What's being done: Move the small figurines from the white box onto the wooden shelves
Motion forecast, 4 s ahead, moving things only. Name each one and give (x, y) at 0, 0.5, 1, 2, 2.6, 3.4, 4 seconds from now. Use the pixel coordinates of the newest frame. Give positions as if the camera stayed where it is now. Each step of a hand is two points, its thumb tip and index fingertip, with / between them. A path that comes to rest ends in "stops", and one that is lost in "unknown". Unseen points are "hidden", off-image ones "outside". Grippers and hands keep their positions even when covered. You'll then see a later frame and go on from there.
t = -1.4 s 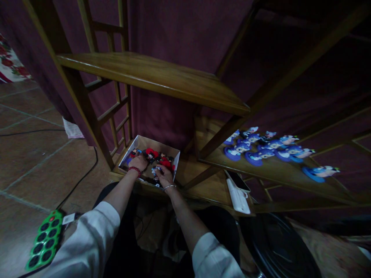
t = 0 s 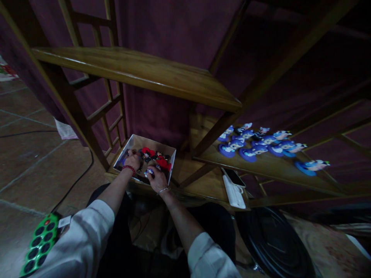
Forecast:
small white and blue figurine: (149, 172) (149, 172) (150, 172) (154, 165) stops
left hand: (138, 161)/(140, 156) (139, 160)/(138, 155) (141, 154)/(142, 155) (144, 162)/(148, 157) (147, 164)/(149, 161) stops
right hand: (148, 174)/(147, 168) (147, 174)/(146, 168) (148, 173)/(147, 168) (154, 165)/(155, 162) stops

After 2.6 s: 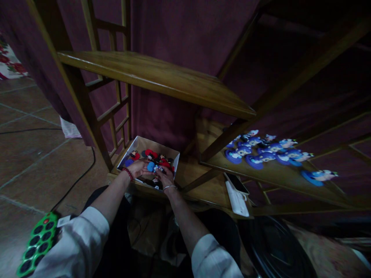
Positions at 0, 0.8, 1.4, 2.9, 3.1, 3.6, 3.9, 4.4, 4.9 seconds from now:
small white and blue figurine: (159, 168) (159, 168) (159, 166) (156, 166) (155, 165) (155, 165) (154, 165) stops
left hand: (151, 167)/(153, 163) (153, 166)/(152, 164) (153, 165)/(153, 164) (150, 157)/(153, 160) stops
right hand: (156, 168)/(158, 166) (156, 168)/(157, 166) (157, 168)/(157, 164) (154, 166)/(151, 162) (153, 166)/(151, 162) (154, 166)/(151, 162) (154, 167)/(150, 163) (154, 167)/(151, 165) (153, 168)/(149, 166)

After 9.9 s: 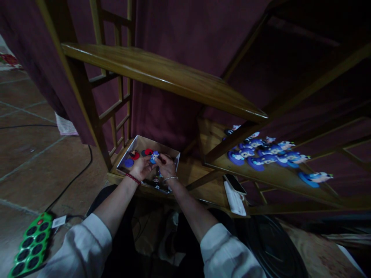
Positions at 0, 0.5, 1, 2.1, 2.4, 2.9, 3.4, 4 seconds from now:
small white and blue figurine: (155, 155) (158, 157) (159, 159) hidden hidden hidden (155, 162) (166, 169)
round light blue figurine base: (153, 161) (154, 162) (155, 163) (153, 168) (153, 169) (152, 167) (154, 168) (164, 178)
left hand: (153, 158)/(154, 155) (152, 157)/(154, 156) (152, 156)/(154, 156) (151, 156)/(155, 158) (152, 156)/(155, 158) (152, 156)/(155, 158) (152, 162)/(155, 161) (161, 173)/(163, 174)
right hand: (156, 159)/(156, 155) (156, 161)/(157, 157) (158, 163)/(156, 157) (156, 166)/(154, 165) (156, 168)/(154, 167) (156, 166)/(154, 164) (157, 173)/(159, 158) (163, 185)/(166, 172)

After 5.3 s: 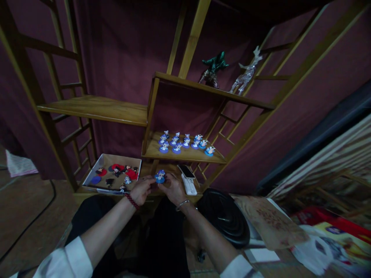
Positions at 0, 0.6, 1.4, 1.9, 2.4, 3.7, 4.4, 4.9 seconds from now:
small white and blue figurine: (161, 175) (177, 174) (184, 173) (185, 170) (185, 170) (193, 168) (205, 153) (202, 151)
round light blue figurine base: (160, 180) (175, 179) (181, 177) (182, 175) (182, 175) (191, 173) (203, 157) (200, 155)
left hand: (158, 179)/(158, 179) (176, 180)/(175, 177) (183, 180)/(182, 177) (181, 179)/(183, 175) (181, 179)/(182, 176) (189, 177)/(190, 170) (200, 161)/(205, 160) (200, 161)/(202, 159)
right hand: (160, 184)/(161, 180) (176, 182)/(176, 179) (181, 181)/(183, 178) (182, 179)/(184, 176) (182, 179)/(183, 175) (191, 176)/(192, 172) (202, 159)/(205, 154) (202, 157)/(206, 153)

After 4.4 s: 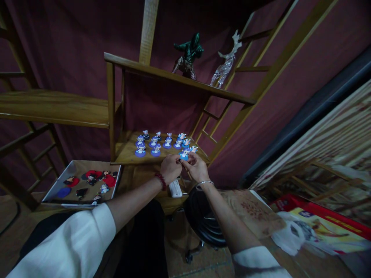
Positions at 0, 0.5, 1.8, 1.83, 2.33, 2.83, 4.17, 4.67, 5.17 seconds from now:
left hand: (179, 163)/(184, 162) (179, 163)/(183, 160) (180, 160)/(181, 160) (180, 160)/(181, 159) (179, 160)/(181, 159) (177, 162)/(180, 159) (122, 195)/(129, 192) (89, 192)/(95, 186) (68, 189)/(65, 185)

